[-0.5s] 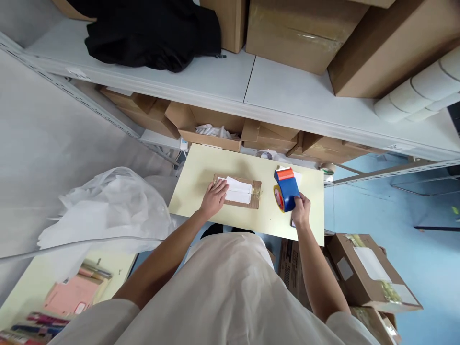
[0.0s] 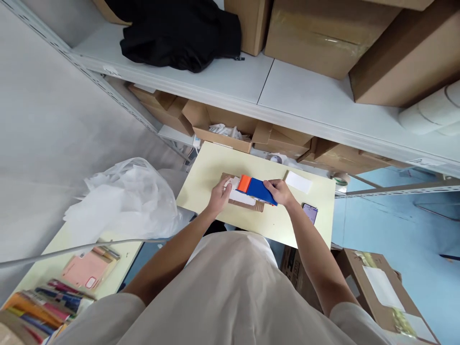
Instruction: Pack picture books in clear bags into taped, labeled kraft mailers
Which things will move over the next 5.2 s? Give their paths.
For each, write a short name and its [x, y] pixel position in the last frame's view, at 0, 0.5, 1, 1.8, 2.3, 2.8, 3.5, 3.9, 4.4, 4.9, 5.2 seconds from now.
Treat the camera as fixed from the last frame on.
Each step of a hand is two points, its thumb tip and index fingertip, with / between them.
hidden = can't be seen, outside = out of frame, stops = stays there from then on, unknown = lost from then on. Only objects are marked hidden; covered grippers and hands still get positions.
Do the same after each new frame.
small kraft cardboard box: [241, 196] [241, 194] [241, 194] [240, 194] [245, 193] [240, 189] [244, 189] [243, 190] [239, 193] [234, 188] [234, 183]
blue and orange tape dispenser: [257, 190] [253, 190] [264, 197] [263, 196] [283, 202] [291, 207] [282, 205] [282, 207] stops
left hand: [230, 183]/[232, 177] [238, 180]/[236, 183] [218, 181]/[218, 184] [230, 205]/[238, 174] [237, 206]/[243, 178] [264, 211]/[270, 188] [262, 200]/[260, 176] [224, 183]/[227, 179] [222, 193]/[224, 183] [221, 176]/[221, 182] [228, 178]/[221, 160]
right hand: [263, 181]/[272, 193] [260, 183]/[270, 195] [268, 189]/[279, 201] [269, 189]/[276, 201] [287, 196]/[293, 206] [296, 203]/[301, 214] [285, 210]/[286, 212] [272, 216]/[279, 206] [254, 203]/[257, 196] [249, 191]/[251, 192] [260, 196]/[266, 194]

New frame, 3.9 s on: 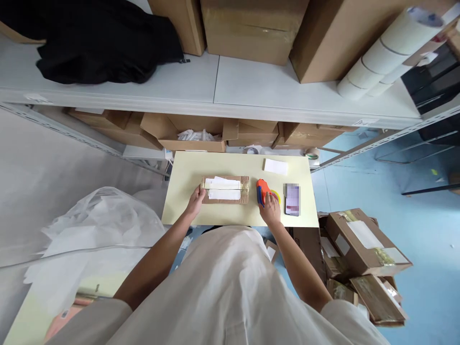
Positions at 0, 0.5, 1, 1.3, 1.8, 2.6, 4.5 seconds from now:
small kraft cardboard box: [226, 190] [222, 193] [217, 190] [215, 185] [221, 184] [228, 186] [225, 190]
blue and orange tape dispenser: [267, 195] [265, 196] [265, 196] [265, 196] [267, 194] [265, 190] [244, 213]
left hand: [203, 189]/[207, 184] [205, 199]/[206, 188] [201, 183]/[203, 188] [208, 182]/[196, 167] [239, 185]/[237, 170] [259, 178]/[253, 180] [232, 187]/[228, 182]
right hand: [260, 205]/[263, 194] [239, 199]/[241, 192] [232, 188]/[235, 189] [243, 190]/[248, 186] [258, 197]/[260, 200] [273, 188]/[271, 200] [251, 205]/[240, 208]

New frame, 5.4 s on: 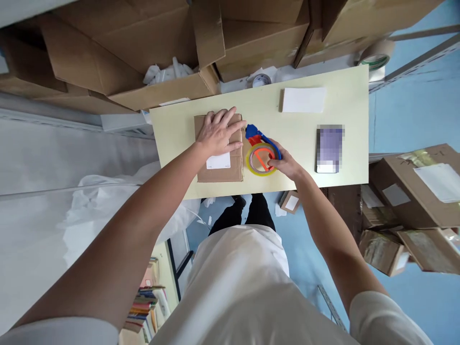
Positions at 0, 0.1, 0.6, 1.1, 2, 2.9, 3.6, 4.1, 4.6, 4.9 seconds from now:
small kraft cardboard box: [219, 149] [219, 149] [210, 148] [207, 148] [210, 147] [212, 146] [203, 141] [205, 141] stops
blue and orange tape dispenser: [262, 152] [265, 167] [253, 171] [260, 144] [251, 137] [253, 178] [255, 144] [231, 189] [270, 183] [266, 136]
left hand: [242, 146]/[245, 123] [241, 146]/[245, 124] [223, 134]/[209, 109] [235, 152]/[232, 121] [227, 142]/[223, 110] [219, 140]/[202, 109] [231, 142]/[222, 113] [232, 142]/[222, 113] [209, 151]/[182, 126] [210, 152]/[182, 127]
right hand: [267, 162]/[265, 139] [269, 179]/[268, 154] [256, 185]/[261, 161] [266, 156]/[259, 135] [255, 144]/[252, 124] [252, 189]/[262, 165] [259, 153]/[253, 129] [244, 193]/[225, 177] [281, 204]/[274, 165] [289, 185]/[283, 139]

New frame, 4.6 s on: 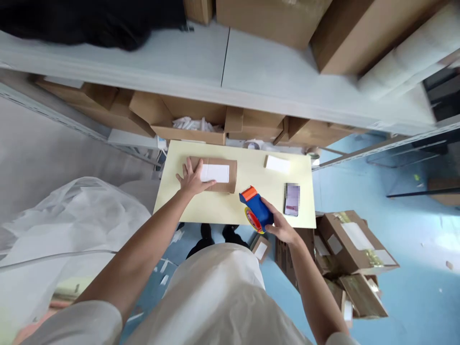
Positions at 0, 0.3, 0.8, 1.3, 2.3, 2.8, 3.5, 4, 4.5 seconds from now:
small kraft cardboard box: [212, 175] [214, 175] [214, 181] [215, 181] [236, 183] stops
blue and orange tape dispenser: [257, 211] [263, 178] [275, 66] [274, 81] stops
left hand: [215, 182]/[200, 160] [216, 182]/[200, 161] [201, 191]/[186, 174] [196, 195]/[189, 178] [219, 184]/[217, 177] [222, 182]/[215, 171] [270, 161]/[269, 158] [270, 162]/[268, 159] [274, 167]/[272, 161]
right hand: [264, 226]/[262, 198] [273, 205]/[273, 181] [263, 77]/[262, 65] [241, 194]/[249, 173] [256, 194]/[258, 182] [266, 190]/[264, 181] [280, 176]/[274, 173] [278, 177]/[277, 176] [285, 169]/[280, 170]

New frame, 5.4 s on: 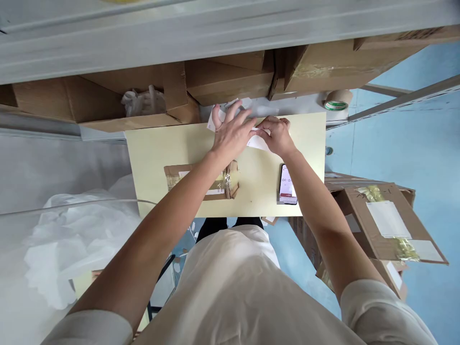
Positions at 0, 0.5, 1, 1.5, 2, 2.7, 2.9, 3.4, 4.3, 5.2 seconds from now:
white adhesive label: [229, 118] [228, 125] [231, 140] [147, 254] outside [8, 335] [31, 322] [72, 291] [214, 225] [179, 246]
white label backing paper: hidden hidden hidden hidden hidden hidden hidden [101, 316] [78, 88] hidden
left hand: [254, 133]/[256, 123] [238, 114]/[236, 119] [214, 122]/[220, 126] [125, 293]/[141, 262] outside outside outside [84, 326]/[96, 319] [75, 95]/[91, 98] [156, 254]/[161, 250]
right hand: [256, 129]/[255, 129] [261, 130]/[262, 115] [239, 147]/[249, 115] [154, 277]/[141, 259] outside outside outside/[69, 344] [102, 319]/[119, 300] [214, 247]/[220, 241] [195, 267]/[205, 239]

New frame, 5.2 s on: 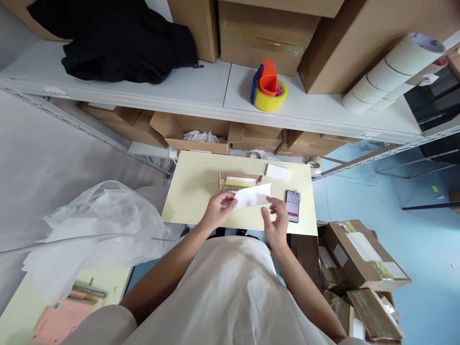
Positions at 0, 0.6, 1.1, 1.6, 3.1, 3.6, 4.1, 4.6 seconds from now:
small kraft cardboard box: [239, 183] [239, 183] [241, 185] [241, 184] [231, 208] [283, 226] outside outside
white adhesive label: [252, 196] [244, 189] [240, 182] [240, 181] [228, 210] [286, 230] outside outside
left hand: [238, 200]/[237, 202] [228, 193]/[225, 186] [225, 184]/[223, 176] [227, 183]/[225, 173] [220, 199]/[217, 193] [261, 207]/[258, 199] [402, 294]/[404, 274] [317, 224]/[314, 198]
right hand: [263, 206]/[265, 196] [257, 191]/[258, 192] [255, 184]/[257, 180] [256, 184]/[260, 176] [252, 211]/[254, 209] [294, 239]/[295, 232] outside [347, 280]/[383, 282]

